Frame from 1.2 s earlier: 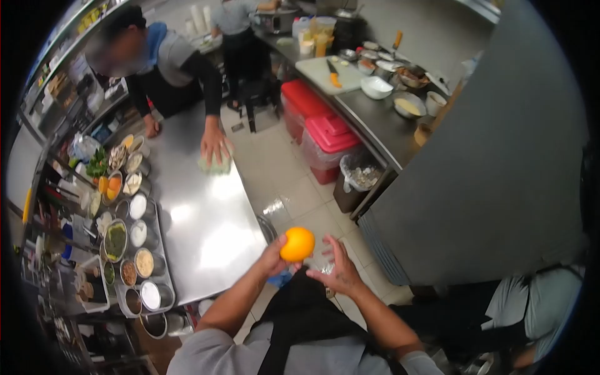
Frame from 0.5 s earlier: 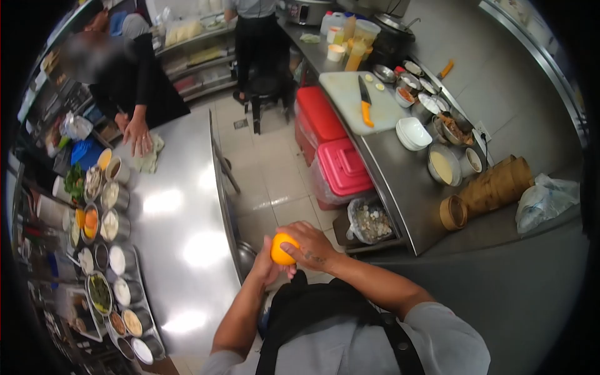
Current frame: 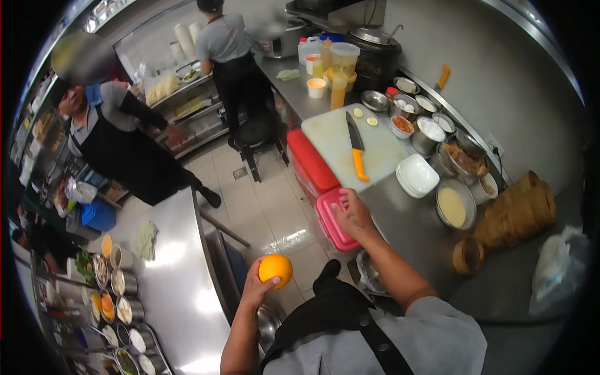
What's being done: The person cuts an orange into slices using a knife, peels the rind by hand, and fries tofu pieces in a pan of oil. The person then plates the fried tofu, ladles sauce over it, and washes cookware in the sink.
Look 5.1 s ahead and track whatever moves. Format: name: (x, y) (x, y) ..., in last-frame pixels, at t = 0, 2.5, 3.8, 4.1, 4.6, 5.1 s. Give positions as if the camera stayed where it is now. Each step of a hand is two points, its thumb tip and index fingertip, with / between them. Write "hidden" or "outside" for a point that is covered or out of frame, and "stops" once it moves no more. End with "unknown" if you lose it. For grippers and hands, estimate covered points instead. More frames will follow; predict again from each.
whole orange: (275, 270) hidden (158, 189) (155, 201) (159, 221) (159, 220)
cut orange half: (97, 302) (97, 302) (97, 302) (97, 302) (93, 299) (79, 292)

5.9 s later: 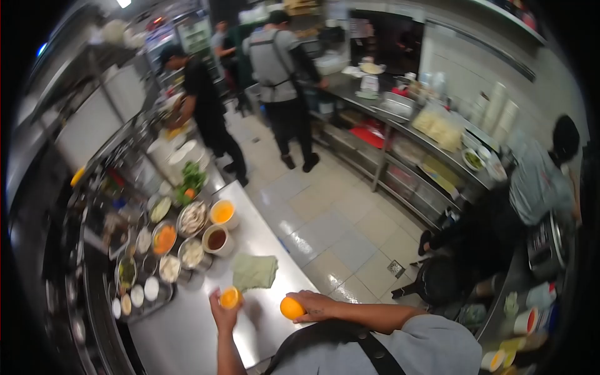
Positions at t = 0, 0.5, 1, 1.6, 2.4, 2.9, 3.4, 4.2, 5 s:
whole orange: (292, 307) (292, 314) (288, 310) (278, 305) (270, 300) (269, 298) (263, 302) (266, 308) (256, 334)
cut orange half: (230, 298) (246, 311) (242, 310) (243, 311) (242, 312) (243, 312) (221, 300) (157, 220) (154, 228)
left hand: (239, 301)/(218, 290) (256, 321)/(240, 297) (255, 320)/(235, 299) (254, 320)/(240, 297) (249, 322)/(237, 301) (249, 318)/(237, 302) (227, 306)/(208, 289) (173, 230)/(158, 221) (261, 339)/(253, 321)
right hand: (297, 320)/(288, 296) (300, 322)/(278, 307) (296, 321)/(278, 302) (286, 316)/(275, 295) (279, 309)/(266, 288) (274, 313)/(259, 289) (274, 313)/(260, 295) (270, 319)/(270, 298) (291, 358)/(298, 339)

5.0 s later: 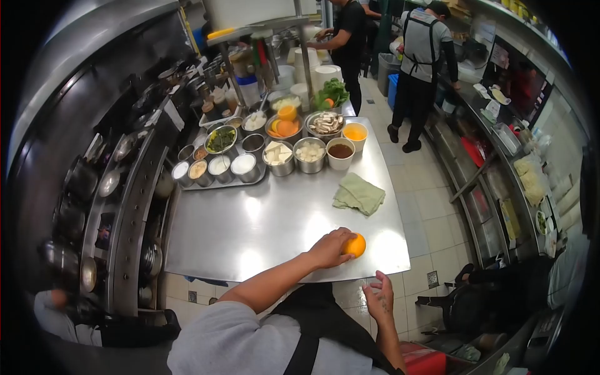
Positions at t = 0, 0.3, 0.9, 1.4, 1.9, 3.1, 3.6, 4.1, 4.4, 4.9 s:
whole orange: (353, 246) (354, 252) (352, 245) (418, 234) (476, 224) (301, 94) (281, 102) stops
cut orange half: (287, 112) (287, 112) (289, 110) (318, 131) (362, 202) (355, 203) (353, 203) (352, 197) (394, 149) (442, 194)
left hand: (352, 254)/(354, 233) (322, 168)/(317, 158) (295, 114)/(281, 109) (329, 135)/(312, 122) (369, 199)/(361, 197) (361, 195)/(347, 199) (358, 193)/(345, 200) (361, 184)/(346, 195) (408, 136)/(387, 145) (459, 185)/(440, 195)
right hand: (364, 287)/(379, 272) (350, 263)/(367, 235) (346, 254)/(351, 233) (424, 223)/(412, 223) (483, 224)/(471, 215) (304, 96)/(299, 89) (294, 90)/(288, 80) (398, 131)/(385, 132) (419, 133)/(400, 133) (452, 173)/(437, 178)

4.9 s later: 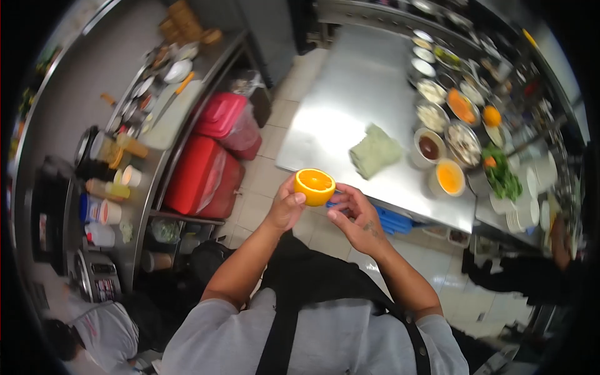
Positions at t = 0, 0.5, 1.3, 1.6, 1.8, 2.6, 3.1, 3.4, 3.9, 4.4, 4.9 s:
cut orange half: (314, 187) (158, 175) (155, 129) (158, 123) (156, 121) (156, 122) (157, 122) (156, 123) (156, 120) (155, 125) (156, 125)
chef's knife with orange handle: (172, 98) (172, 98) (172, 98) (171, 100) (169, 103) (168, 108) (166, 111) (164, 112) (165, 124) (171, 116) (169, 100)
left hand: (305, 197)/(314, 174) (152, 178)/(158, 171) (158, 127)/(151, 131) (161, 121)/(153, 125) (157, 122)/(151, 124) (159, 122)/(152, 122) (160, 122)/(152, 122) (159, 123)/(152, 123) (159, 120)/(152, 121) (158, 128)/(150, 129) (164, 121)/(148, 127)
right hand: (330, 214)/(337, 186) (202, 172)/(207, 161) (172, 91)/(170, 84) (178, 87)/(175, 87) (177, 91)/(175, 90) (177, 93)/(178, 90) (178, 92)/(177, 92) (174, 95)/(174, 93) (173, 110)/(173, 109) (176, 103)/(178, 102) (175, 90)/(172, 87)

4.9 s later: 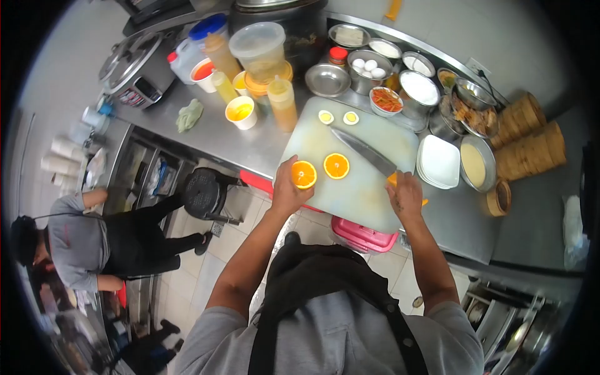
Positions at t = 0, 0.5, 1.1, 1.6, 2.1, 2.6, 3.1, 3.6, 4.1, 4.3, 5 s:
cut orange half: (302, 174) (288, 247) outside outside hidden hidden hidden hidden hidden hidden hidden
round orange slice: (337, 166) (336, 164) hidden hidden (234, 334) (257, 355) outside outside outside outside outside
left hand: (311, 187)/(297, 157) (303, 248)/(275, 238) outside outside outside outside outside outside outside outside outside
right hand: (387, 187)/(395, 176) (330, 175)/(336, 162) (252, 256)/(248, 243) (231, 307)/(225, 292) (224, 341)/(222, 327) (253, 360)/(245, 353) outside outside outside outside outside

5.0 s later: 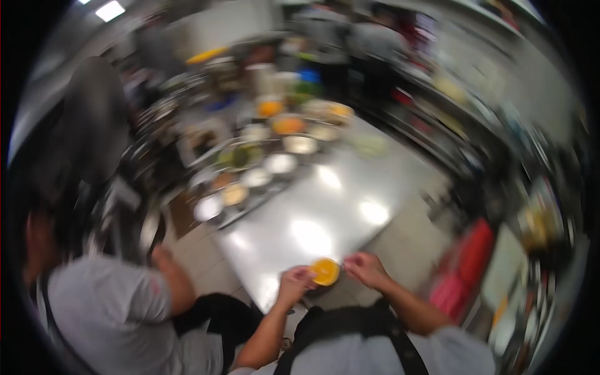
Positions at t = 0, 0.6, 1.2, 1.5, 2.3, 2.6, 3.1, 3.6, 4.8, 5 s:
round orange slice: (324, 272) (461, 239) (502, 255) (504, 256) (504, 239) (481, 244) (430, 230) (329, 245) (272, 287) (219, 320)
chef's knife with orange handle: hidden (519, 288) (505, 291) (505, 275) (515, 281) (518, 264) hidden hidden hidden hidden
left hand: (315, 273)/(314, 269) (459, 235)/(455, 234) (501, 251)/(499, 251) (503, 252)/(501, 251) (501, 234)/(499, 237) (480, 238)/(477, 240) (424, 229)/(422, 230) (325, 248)/(323, 244) (264, 295)/(259, 292) (211, 327)/(208, 325)
right hand: (347, 265)/(346, 263) (505, 299)/(510, 297) (499, 304)/(501, 307) (501, 291)/(501, 294) (506, 295)/(512, 291) (505, 275)/(511, 267) (440, 231)/(439, 225) (338, 244)/(334, 239) (279, 276)/(276, 275) (224, 312)/(223, 308)

